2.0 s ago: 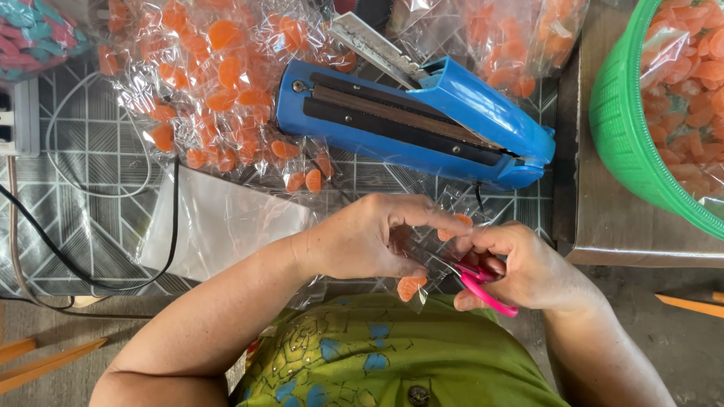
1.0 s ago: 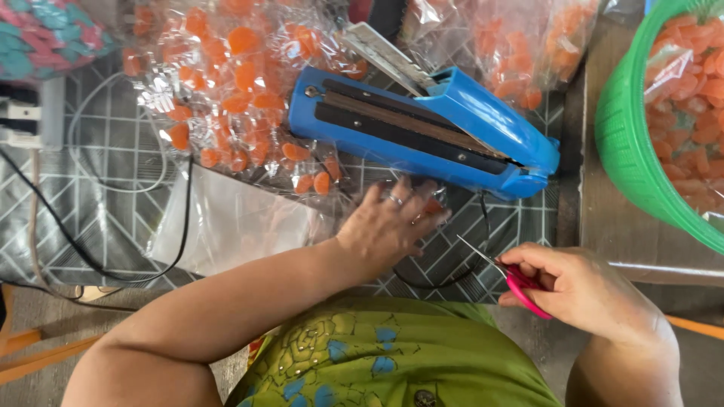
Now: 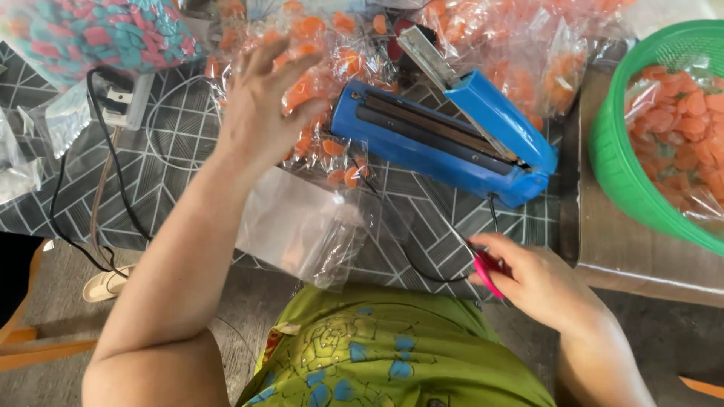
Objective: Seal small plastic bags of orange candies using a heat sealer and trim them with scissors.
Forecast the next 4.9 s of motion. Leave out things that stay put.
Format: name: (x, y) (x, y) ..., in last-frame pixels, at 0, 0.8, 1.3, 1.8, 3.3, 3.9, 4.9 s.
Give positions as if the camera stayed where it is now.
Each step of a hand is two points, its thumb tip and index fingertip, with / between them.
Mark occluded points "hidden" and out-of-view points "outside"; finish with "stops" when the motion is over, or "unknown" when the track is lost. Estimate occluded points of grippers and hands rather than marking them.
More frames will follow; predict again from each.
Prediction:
pink-handled scissors: (478, 262) (462, 221) stops
narrow clear plastic bag: (388, 213) (396, 215) (391, 210) (460, 210) (460, 193) (455, 189) (459, 157)
orange candy slice: hidden hidden hidden hidden (489, 158) (460, 175) hidden
left hand: (324, 102)/(320, 54) (383, 216)/(391, 186) (400, 189)/(399, 192) (465, 201)/(463, 199) (458, 173)/(455, 183) (464, 196)/(471, 154) (427, 239)/(424, 231)
right hand: (475, 279)/(470, 244) (459, 250)/(462, 235) (442, 242)/(442, 228) (472, 182)/(477, 190) (495, 160)/(491, 149) (480, 169)/(469, 165) (483, 116)/(490, 105)

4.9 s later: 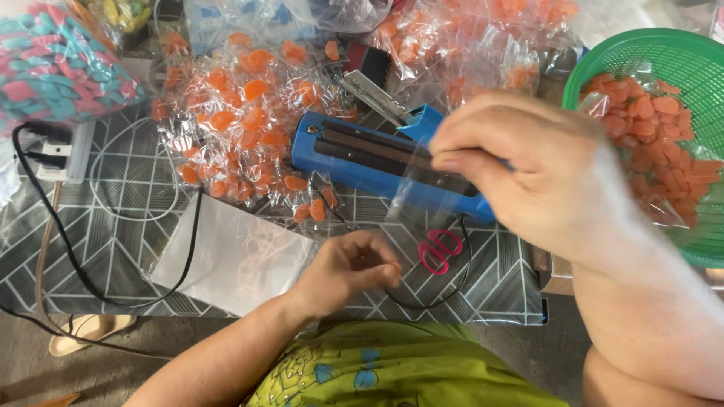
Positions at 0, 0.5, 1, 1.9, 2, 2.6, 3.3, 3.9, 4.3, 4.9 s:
narrow clear plastic bag: (419, 194) (393, 175) (407, 175) (414, 180) (414, 180) stops
left hand: (397, 277)/(393, 269) (393, 205)/(383, 197) (411, 191)/(402, 185) (419, 186)/(411, 185) (420, 185)/(413, 187) (423, 183)/(420, 201) (425, 189)/(423, 207) (425, 182)/(423, 202) (427, 183)/(425, 204) (420, 181)/(425, 201)
right hand: (431, 166)/(436, 157) (397, 219)/(377, 188) (486, 82)/(487, 61) (388, 107)/(393, 75) (388, 106)/(394, 75) (385, 110)/(391, 91) (377, 106)/(390, 97) (376, 107)/(390, 97) (378, 106)/(393, 101) (459, 108)/(458, 89)

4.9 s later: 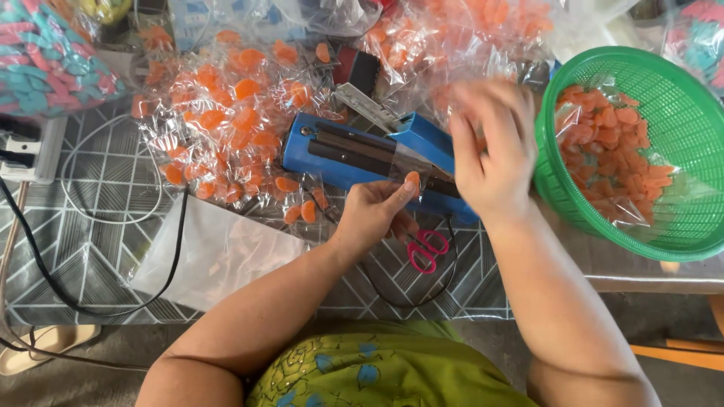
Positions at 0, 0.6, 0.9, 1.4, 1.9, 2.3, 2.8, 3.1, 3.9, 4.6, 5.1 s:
left hand: (413, 181)/(417, 201) (411, 183)/(415, 197) (412, 180)/(417, 195) (415, 174)/(406, 208) (401, 193)/(411, 209) (396, 192)/(406, 216) (410, 195)/(407, 208) (410, 195)/(408, 202) (410, 195)/(407, 206) stops
right hand: (458, 112)/(458, 93) (431, 190)/(410, 162) (425, 188)/(399, 158) (457, 192)/(437, 178) (435, 89)/(431, 58) (396, 103)/(404, 82) (389, 108)/(401, 87) (390, 107)/(401, 87) (389, 108)/(399, 92) (445, 150)/(450, 152) (406, 196)/(396, 152)

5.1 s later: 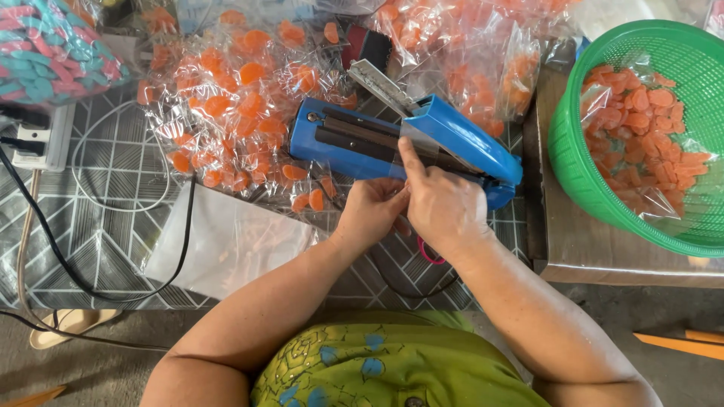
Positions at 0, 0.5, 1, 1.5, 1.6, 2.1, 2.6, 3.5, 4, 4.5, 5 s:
narrow clear plastic bag: (414, 158) (420, 163) (419, 198) (415, 200) (425, 201) (424, 222) (422, 216) (421, 215) (435, 229) (426, 223) (395, 164)
orange candy slice: (416, 180) (421, 180) (411, 220) (402, 258) (407, 254) (414, 257) (407, 247) (406, 243) (409, 256) (413, 274) (398, 238)
orange candy slice: hidden hidden hidden hidden hidden hidden (570, 155) (436, 192) hidden hidden hidden
left hand: (417, 186)/(415, 201) (410, 169)/(407, 199) (418, 214)/(401, 248) (426, 192)/(426, 193) (425, 205)/(432, 203) (425, 195)/(425, 194) (425, 198)/(426, 206) (426, 206)/(436, 205) (446, 251)/(447, 193) (422, 252)/(428, 246) (399, 214)/(393, 212)
right hand: (416, 185)/(405, 139) (450, 193)/(438, 149) (424, 225)/(416, 225) (500, 229)/(494, 222) (632, 169)/(634, 164) (678, 178)/(691, 158) (579, 162)/(566, 134) (435, 194)/(441, 192) (467, 213)/(461, 211) (434, 196)/(445, 196) (387, 235)/(388, 194)

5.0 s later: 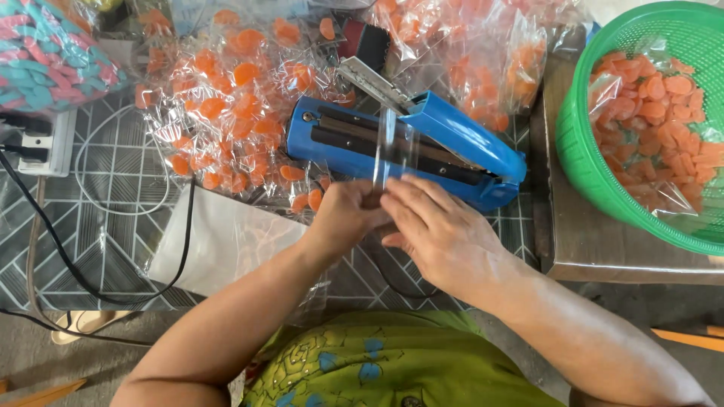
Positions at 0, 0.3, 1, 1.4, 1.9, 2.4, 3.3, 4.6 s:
blue heat sealer: (416, 142) (416, 142) (399, 140) (397, 143) (393, 142) (395, 140) (397, 141) (417, 139)
narrow clear plastic bag: (393, 164) (400, 173) (411, 182) (408, 182) (408, 183) (409, 179) (408, 182) (412, 166)
orange candy slice: (395, 241) (389, 223) (401, 208) (400, 212) (399, 212) stops
orange candy slice: hidden (398, 186) (415, 162) stops
left hand: (398, 215)/(393, 212) (403, 199)/(404, 190) (420, 169)/(413, 179) (419, 181)/(416, 195) (419, 185)/(417, 190) (419, 176)/(419, 194) (417, 177)/(419, 193) (417, 169)/(408, 190)
right hand: (385, 238)/(385, 196) (396, 228)/(401, 176) (400, 87)/(403, 50) (393, 93)/(399, 62) (390, 94)/(399, 66) (390, 92)/(397, 73) (394, 92)/(399, 77) (457, 190)/(434, 149)

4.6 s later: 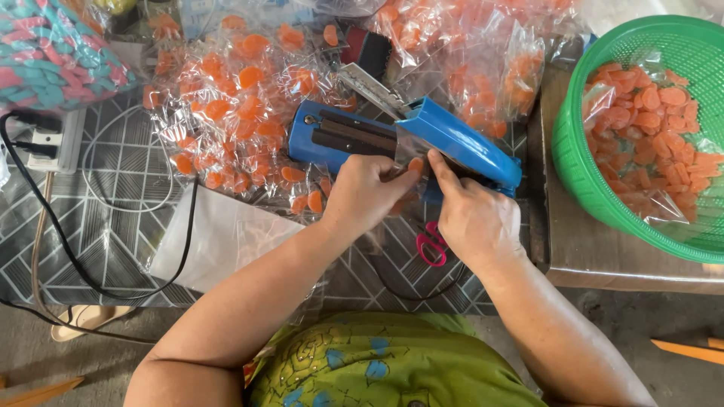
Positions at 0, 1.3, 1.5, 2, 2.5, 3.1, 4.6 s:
blue heat sealer: (416, 144) (397, 146) (395, 145) (394, 146) (395, 147) (401, 152) (395, 148)
narrow clear plastic bag: (412, 170) (408, 197) (406, 195) (406, 196) (406, 196) (408, 184) (412, 197)
orange candy slice: (396, 209) (400, 235) stops
orange candy slice: (416, 166) (412, 186) (410, 185) (410, 186) (409, 187) (409, 184) (416, 189)
left hand: (416, 172)/(407, 192) (413, 199)/(415, 199) (412, 198)/(412, 196) (413, 201)/(412, 195) (413, 203)/(410, 196) (412, 196)/(409, 190) (419, 202)/(417, 200)
right hand: (455, 194)/(433, 153) (394, 89)/(409, 73) (394, 89)/(409, 74) (393, 91)/(408, 82) (390, 92)/(406, 89) (462, 130)/(456, 113) (374, 95)/(388, 70)

